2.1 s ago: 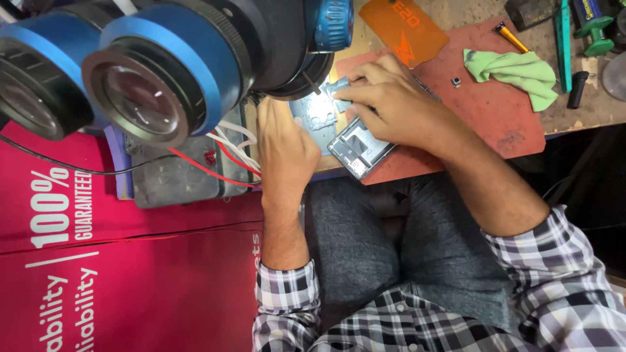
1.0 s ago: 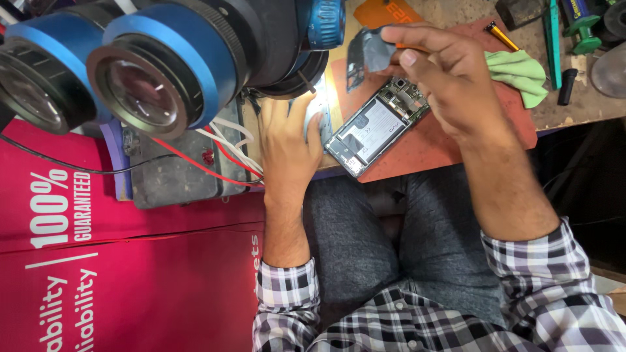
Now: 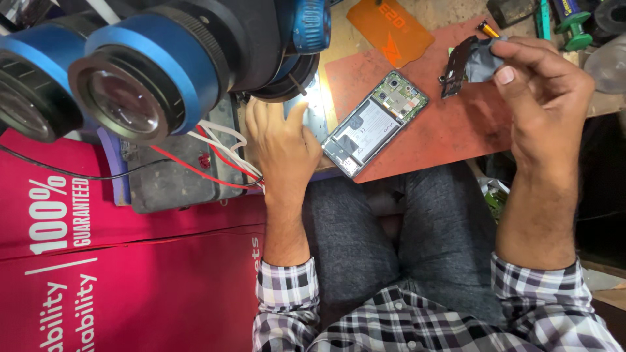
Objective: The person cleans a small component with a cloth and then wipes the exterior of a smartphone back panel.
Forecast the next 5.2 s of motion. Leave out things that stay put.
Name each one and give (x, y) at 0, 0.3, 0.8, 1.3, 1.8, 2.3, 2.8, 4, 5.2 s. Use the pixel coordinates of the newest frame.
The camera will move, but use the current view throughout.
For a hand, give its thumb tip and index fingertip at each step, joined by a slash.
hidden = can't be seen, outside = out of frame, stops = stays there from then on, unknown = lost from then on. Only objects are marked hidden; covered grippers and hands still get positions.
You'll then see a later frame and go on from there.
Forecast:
black motherboard cover with foil flap: (469, 65) (493, 65) (492, 54) (495, 52) (501, 48) stops
opened smartphone: (376, 123) (376, 123) (386, 118) (392, 121) (405, 109) (403, 120) (388, 118) (387, 113) (413, 118)
left hand: (303, 126)/(305, 104) (366, 133)/(344, 109) (393, 150)/(376, 116) (393, 154)/(373, 115) (399, 147)/(380, 113) (357, 120)/(409, 123) (352, 118)/(404, 113) (352, 118)/(397, 102) (403, 134)/(390, 102)
right hand: (500, 71)/(502, 48) (497, 61)/(518, 39) (505, 42)/(525, 27) (489, 35)/(476, 27) (481, 104)/(478, 93) (441, 165)/(433, 121) (438, 180)/(416, 145) (457, 135)/(453, 116) (431, 143)/(433, 120)

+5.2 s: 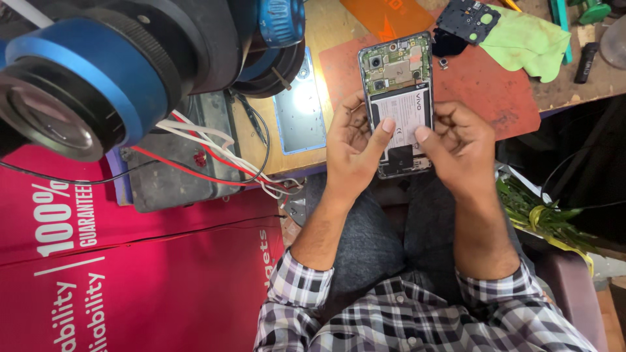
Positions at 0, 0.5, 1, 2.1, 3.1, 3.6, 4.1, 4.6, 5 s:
opened smartphone: (398, 106) (388, 118) (381, 109) (390, 104) (398, 101) stops
green cleaning cloth: (526, 42) (526, 42) (526, 42) (526, 28) (434, 155) (420, 152) (432, 146) (451, 138) (467, 125)
left hand: (389, 122)/(376, 90) (372, 122)/(362, 89) (414, 155)/(357, 89) (396, 131)/(374, 80) (422, 149)/(420, 128) (393, 134)/(395, 104) (416, 160)/(406, 147) (384, 143)/(383, 128) (409, 154)/(409, 128)
right hand: (420, 130)/(422, 107) (499, 63)/(501, 58) (460, 63)/(455, 56) (548, 44)/(551, 37) (442, 142)/(448, 142) (434, 150)/(430, 144) (444, 161)/(442, 161) (527, 97)/(514, 113) (477, 102)/(526, 59)

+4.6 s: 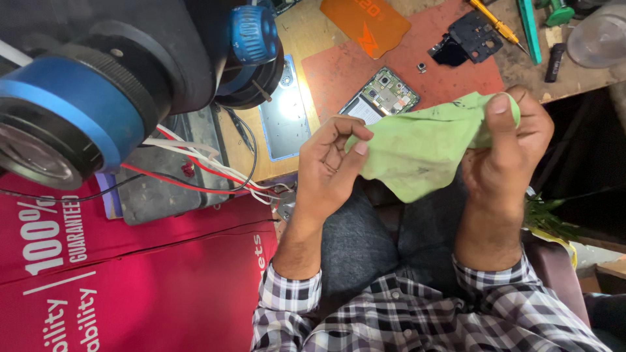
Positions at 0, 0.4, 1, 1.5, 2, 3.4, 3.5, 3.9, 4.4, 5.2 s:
green cleaning cloth: (423, 145) (431, 133) (426, 164) (429, 171) (433, 173) (424, 175) (429, 173) (439, 161) (439, 166) (430, 161)
left hand: (367, 147)/(365, 133) (391, 158)/(389, 133) (398, 161)/(394, 150) (404, 163)/(400, 151) (415, 170)/(409, 159) (405, 150)/(397, 147) (406, 150)/(400, 147) (406, 161)/(401, 156) (392, 156)/(398, 158) (392, 156)/(392, 159)
right hand: (501, 101)/(490, 115) (454, 106)/(498, 64) (450, 164)/(452, 156) (424, 179)/(419, 148) (426, 167)/(425, 152) (416, 161)/(424, 151) (414, 158)/(421, 147) (415, 167)/(419, 155) (410, 167)/(416, 160) (406, 159)/(403, 149)

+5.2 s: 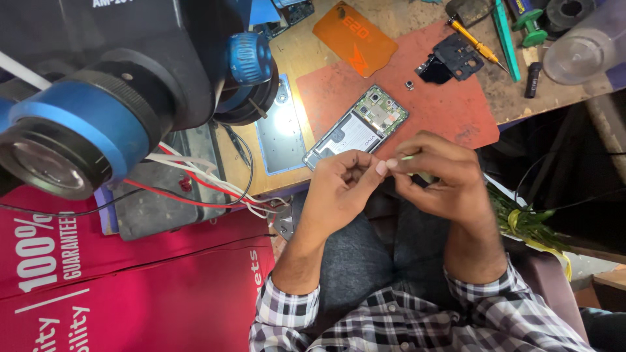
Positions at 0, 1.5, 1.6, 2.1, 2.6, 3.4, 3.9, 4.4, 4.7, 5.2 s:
green cleaning cloth: (418, 171) (438, 129) (436, 124) (410, 112) (394, 102) (394, 100) (399, 105) stops
left hand: (382, 167)/(383, 170) (368, 153)/(331, 110) (367, 154)/(329, 112) (374, 159)/(343, 118) stops
right hand: (396, 170)/(392, 160) (420, 121)/(426, 117) (419, 113)/(424, 113) (396, 106)/(401, 98) (386, 102)/(390, 97) stops

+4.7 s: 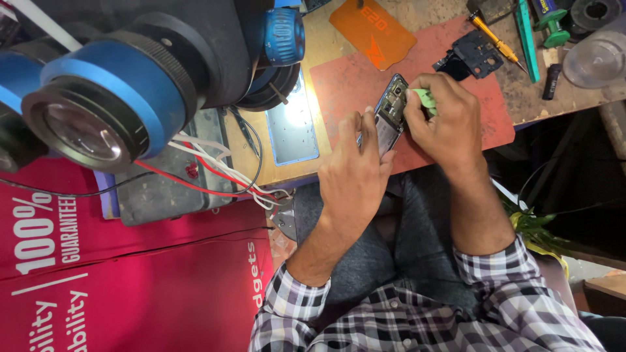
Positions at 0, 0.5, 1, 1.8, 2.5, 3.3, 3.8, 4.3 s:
opened smartphone: (386, 117) (386, 116) (386, 116) (388, 117) (392, 116) (390, 117) (395, 156) (402, 205)
green cleaning cloth: (424, 100) (422, 100) (421, 102) (422, 104) (432, 103) (428, 100) (479, 90) (489, 91)
left hand: (391, 156)/(369, 110) (391, 156)/(369, 109) (389, 155)/(369, 108) (388, 153)/(369, 108) (388, 151)/(371, 108) (392, 157)/(370, 109) (402, 189)/(375, 130) (396, 240)/(371, 174)
right hand: (409, 92)/(416, 87) (406, 95)/(413, 88) (405, 95)/(413, 90) (408, 98)/(415, 93) (417, 96)/(428, 89) (414, 96)/(422, 89) (471, 83)/(475, 81) (477, 78)/(485, 73)

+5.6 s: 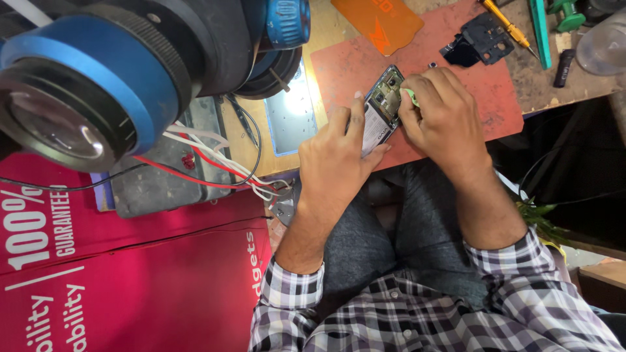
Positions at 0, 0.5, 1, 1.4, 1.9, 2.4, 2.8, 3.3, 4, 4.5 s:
green cleaning cloth: (412, 97) (414, 98) (418, 99) (489, 69) (453, 51) (428, 124) (441, 140) (445, 156) (456, 172) (460, 172)
small camera module: (432, 66) (432, 66) (432, 66) (432, 66) hidden hidden hidden (411, 139) (422, 150) (425, 148)
left hand: (386, 150)/(359, 94) (386, 150)/(358, 95) (387, 151)/(360, 94) (386, 146)/(357, 89) (388, 141)/(360, 84) (396, 136)/(397, 119) (390, 141)/(399, 133) (397, 146)/(408, 139) (411, 156)/(421, 148) (414, 156)/(421, 143)
right hand: (401, 93)/(406, 90) (392, 83)/(401, 76) (397, 85)/(404, 79) (474, 62)/(479, 52) (442, 75)/(439, 63) (409, 130)/(406, 118) (427, 135)/(439, 119) (415, 139)/(428, 133) (427, 148)/(447, 149) (429, 146)/(451, 147)

